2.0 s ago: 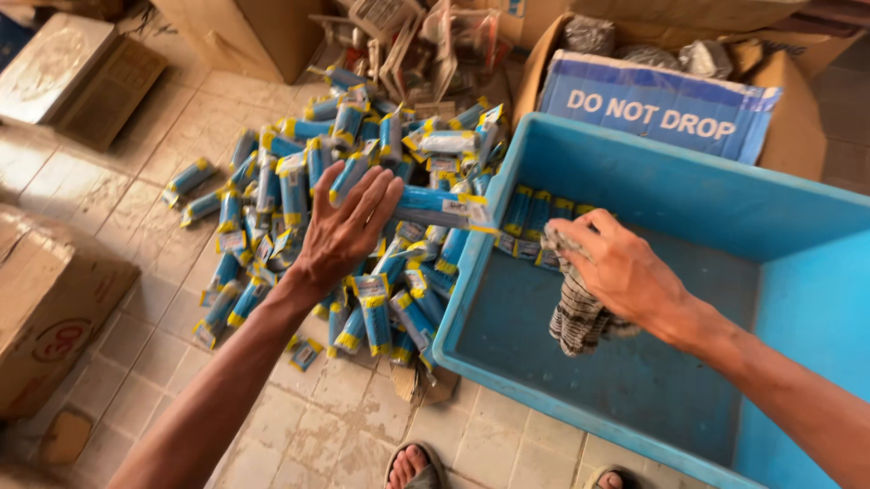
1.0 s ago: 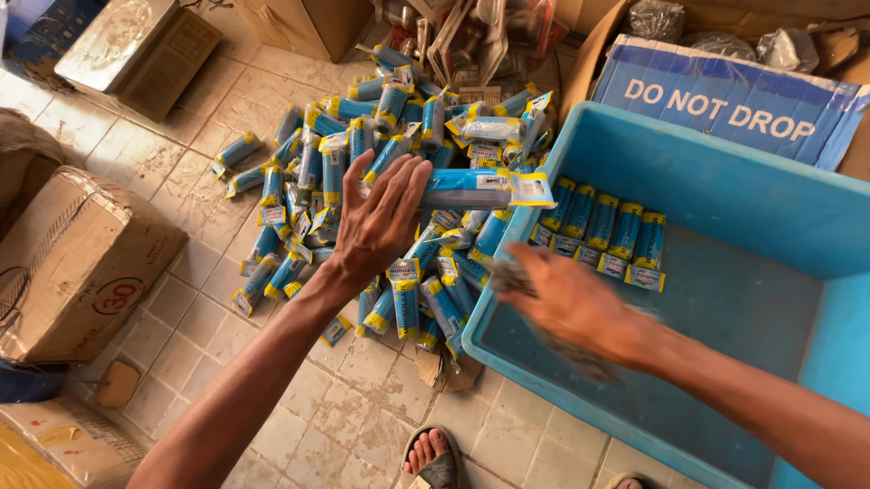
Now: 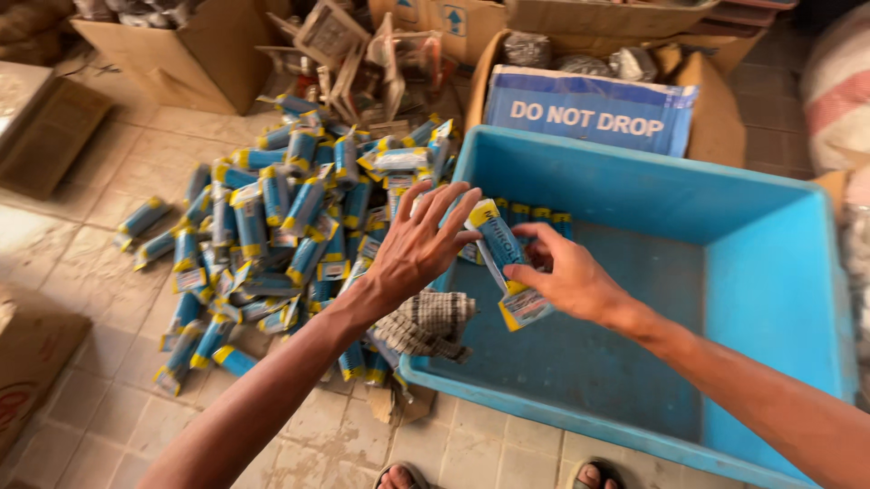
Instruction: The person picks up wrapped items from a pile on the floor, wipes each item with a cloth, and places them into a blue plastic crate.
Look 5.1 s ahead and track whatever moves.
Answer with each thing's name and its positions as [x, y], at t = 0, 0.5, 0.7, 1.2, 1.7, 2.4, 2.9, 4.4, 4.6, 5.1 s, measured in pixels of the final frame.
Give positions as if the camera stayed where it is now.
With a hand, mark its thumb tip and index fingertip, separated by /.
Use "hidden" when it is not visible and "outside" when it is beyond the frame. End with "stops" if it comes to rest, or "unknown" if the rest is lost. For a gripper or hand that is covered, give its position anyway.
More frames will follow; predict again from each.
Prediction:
checkered cloth: [424, 323] [424, 323] [424, 323] [424, 323] [424, 323] [424, 323] [424, 323] [485, 244] [501, 243] [494, 230]
blue and yellow wrapped mini roller: [503, 255] [599, 267] [587, 262] [583, 250] [582, 246] stops
blue and yellow wrapped mini roller: [304, 206] [304, 206] [304, 206] [304, 206] [304, 206] [307, 184] [392, 218] [458, 272] [461, 256] [461, 256]
left hand: [476, 225]/[479, 192] [550, 291]/[575, 263] [549, 295]/[571, 275] [559, 284]/[567, 280] [416, 227]/[431, 208] [297, 224]/[302, 196] [358, 243]/[364, 217] [434, 273]/[451, 256] [419, 256]/[444, 244] [438, 253]/[455, 242]
right hand: [501, 270]/[509, 232] [586, 279]/[606, 263] [581, 274]/[596, 258] [574, 257]/[593, 249] [507, 229]/[506, 215] [326, 196]/[327, 169] [409, 226]/[416, 214] [517, 279]/[493, 257] [529, 287]/[498, 271] [537, 288]/[500, 266]

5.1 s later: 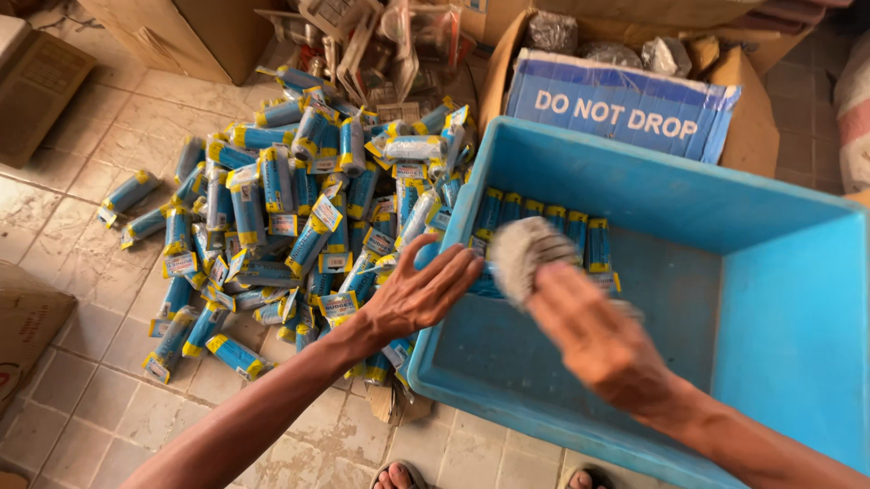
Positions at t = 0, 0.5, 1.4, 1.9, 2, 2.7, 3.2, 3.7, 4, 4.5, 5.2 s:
checkered cloth: [527, 255] [563, 306] [562, 274] [574, 259] [529, 279] [523, 278] [516, 276] [411, 323] [410, 341] [431, 342] [431, 342]
blue and yellow wrapped mini roller: [487, 280] [522, 283] [501, 287] [508, 276] [541, 273] hidden hidden [361, 238] [374, 249] [554, 299] [625, 285]
left hand: [459, 271]/[479, 261] [493, 288]/[508, 270] [472, 278]/[484, 270] [463, 277]/[476, 264] [477, 284]/[485, 275] [480, 283]/[496, 264] [464, 269]/[494, 258] [319, 247]/[324, 221] [326, 264]/[333, 232] [552, 274]/[559, 245] [589, 295]/[606, 285]
right hand: [570, 322]/[530, 294] [540, 314]/[536, 271] [568, 321]/[539, 306] [579, 300]/[568, 291] [514, 340]/[491, 323] [532, 322]/[533, 294] [536, 317]/[512, 295] [434, 371]/[412, 340] [424, 395]/[407, 359] [537, 296]/[530, 280] [623, 283]/[629, 283]

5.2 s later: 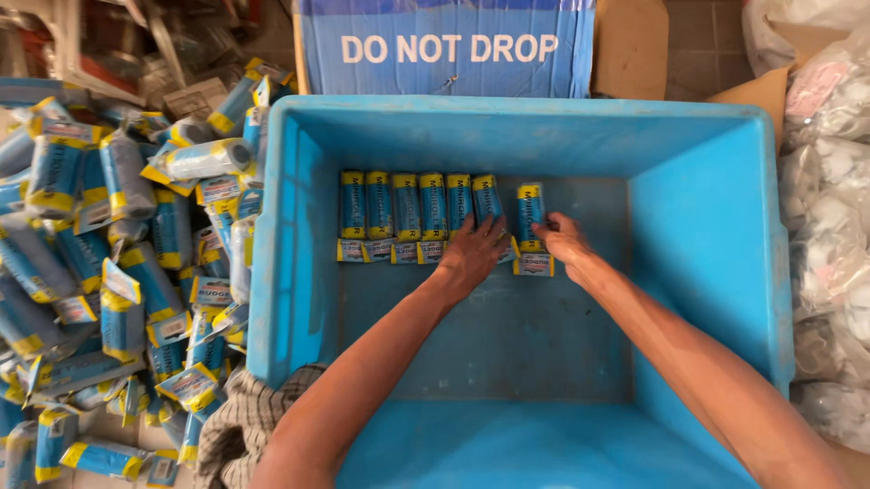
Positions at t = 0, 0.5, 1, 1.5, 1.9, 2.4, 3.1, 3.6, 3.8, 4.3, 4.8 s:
checkered cloth: [252, 428] [252, 428] [252, 428] [252, 428] [252, 428] [252, 428] [247, 460] [294, 422] [357, 394] [305, 387] [368, 351]
blue and yellow wrapped mini roller: [531, 224] [512, 209] stops
blue and yellow wrapped mini roller: [121, 319] [121, 319] [121, 319] [121, 319] [157, 296] [202, 358] [158, 411] [298, 413] [221, 419] [315, 375] [238, 390]
left hand: [490, 255]/[506, 239] [490, 250]/[504, 240] [273, 396]/[281, 367] [121, 363]/[96, 331] [125, 349]/[105, 315] [130, 412]/[145, 379] [98, 453]/[93, 416] outside/[212, 428] [156, 448]/[178, 407] [194, 434]/[220, 391] [172, 415]/[201, 382]
right hand: [529, 223]/[537, 218] [506, 210]/[521, 207] [307, 351]/[295, 336] [160, 361]/[127, 307] [187, 273]/[200, 257] [255, 334]/[251, 285] outside [286, 456]/outside [370, 351]/[312, 334] [272, 419]/[180, 445] [384, 318]/[320, 308]

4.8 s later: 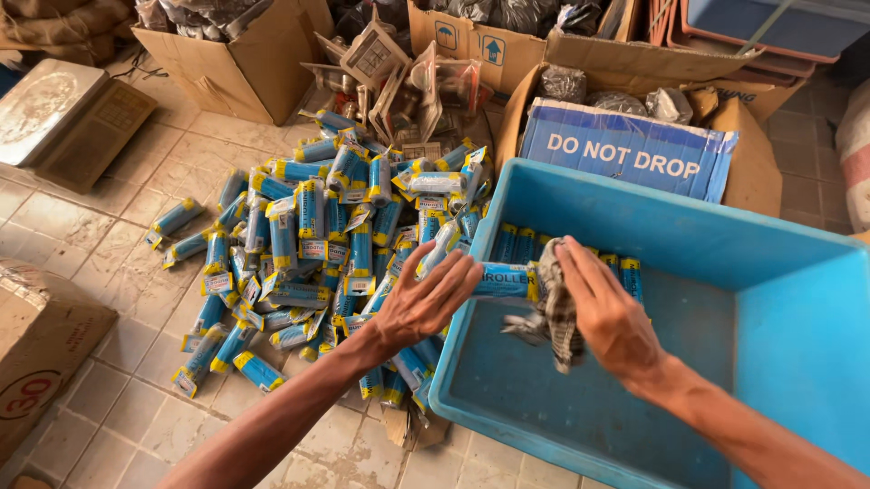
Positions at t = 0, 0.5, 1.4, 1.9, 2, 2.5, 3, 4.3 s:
checkered cloth: [555, 306] [515, 307] [543, 300] [543, 291] [553, 292] [594, 263] [559, 332] [440, 358]
blue and yellow wrapped mini roller: [503, 280] [491, 270] [505, 289] [485, 278] [481, 276] [489, 277] [437, 269] [491, 274]
left hand: [458, 283]/[484, 268] [455, 270]/[477, 256] [462, 277]/[481, 267] [459, 283]/[479, 267] [453, 279]/[474, 265] [444, 270]/[462, 258] [384, 267]/[397, 258] [445, 297]/[447, 263]
right hand: [579, 282]/[559, 252] [503, 320]/[513, 265] [541, 275]/[546, 237] [512, 310]/[471, 291] [514, 314]/[481, 295] [558, 292]/[531, 269] [609, 296]/[581, 268] [551, 313]/[564, 339]

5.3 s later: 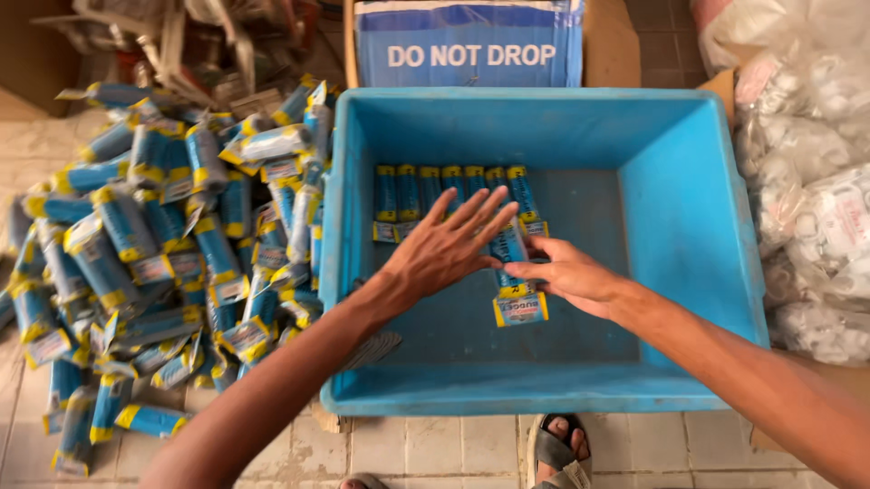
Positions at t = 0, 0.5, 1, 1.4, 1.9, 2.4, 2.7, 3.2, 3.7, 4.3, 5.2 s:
checkered cloth: [370, 342] [370, 342] [370, 342] [370, 342] [370, 342] [370, 342] [370, 342] [370, 342] [370, 342] [322, 365] [428, 270]
blue and yellow wrapped mini roller: [511, 265] [557, 207] [540, 205] stops
blue and yellow wrapped mini roller: hidden hidden hidden hidden hidden [260, 360] [265, 349] [263, 318] [291, 337] [217, 363] hidden
left hand: [503, 266]/[517, 205] [519, 246]/[539, 206] [522, 244]/[534, 214] [514, 264]/[523, 234] [266, 350]/[269, 332] [272, 371]/[215, 340] [280, 359]/[233, 328] [248, 353]/[203, 326] [268, 351]/[225, 315] [179, 383]/[151, 353] [348, 300]/[362, 271]
right hand: [501, 271]/[499, 247] [543, 213]/[553, 207] [539, 206]/[547, 209] [553, 202]/[566, 191] [309, 329]/[296, 313] [270, 339]/[252, 310] [270, 328]/[270, 323] [306, 290]/[300, 267] [346, 333]/[333, 309] [337, 343]/[351, 330] [399, 324]/[358, 307]

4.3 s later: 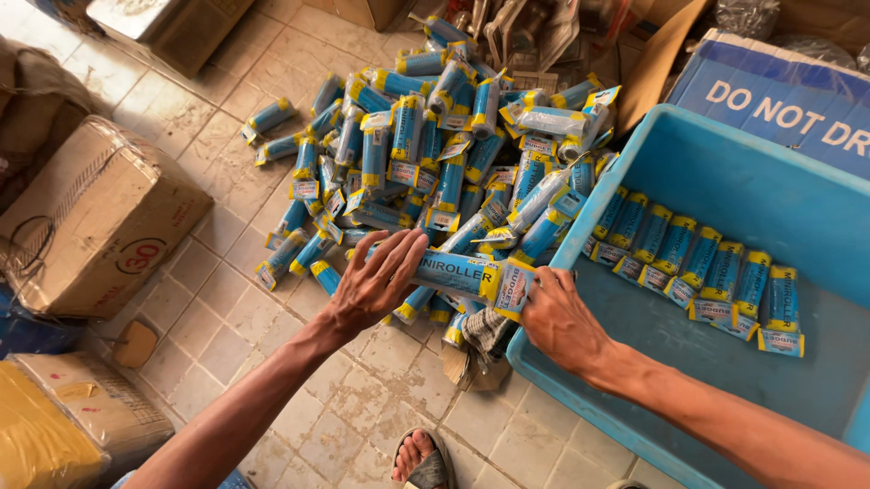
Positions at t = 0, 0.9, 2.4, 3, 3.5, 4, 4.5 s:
checkered cloth: [489, 326] [708, 306] [650, 296] [676, 289] [676, 275] [683, 378] [740, 353]
blue and yellow wrapped mini roller: [465, 276] hidden hidden hidden [614, 253] [636, 285] [624, 287]
left hand: [426, 273]/[429, 240] [609, 290]/[634, 272] [600, 283]/[615, 281] [576, 267]/[596, 254] [564, 238]/[591, 231] [575, 267]/[621, 260] [561, 249]/[596, 242]
right hand: [515, 317]/[532, 312] [643, 338]/[622, 301] [635, 330]/[631, 278] [664, 349]/[625, 315] [702, 325]/[678, 307] [665, 318]/[668, 295] [768, 260]/[760, 299]

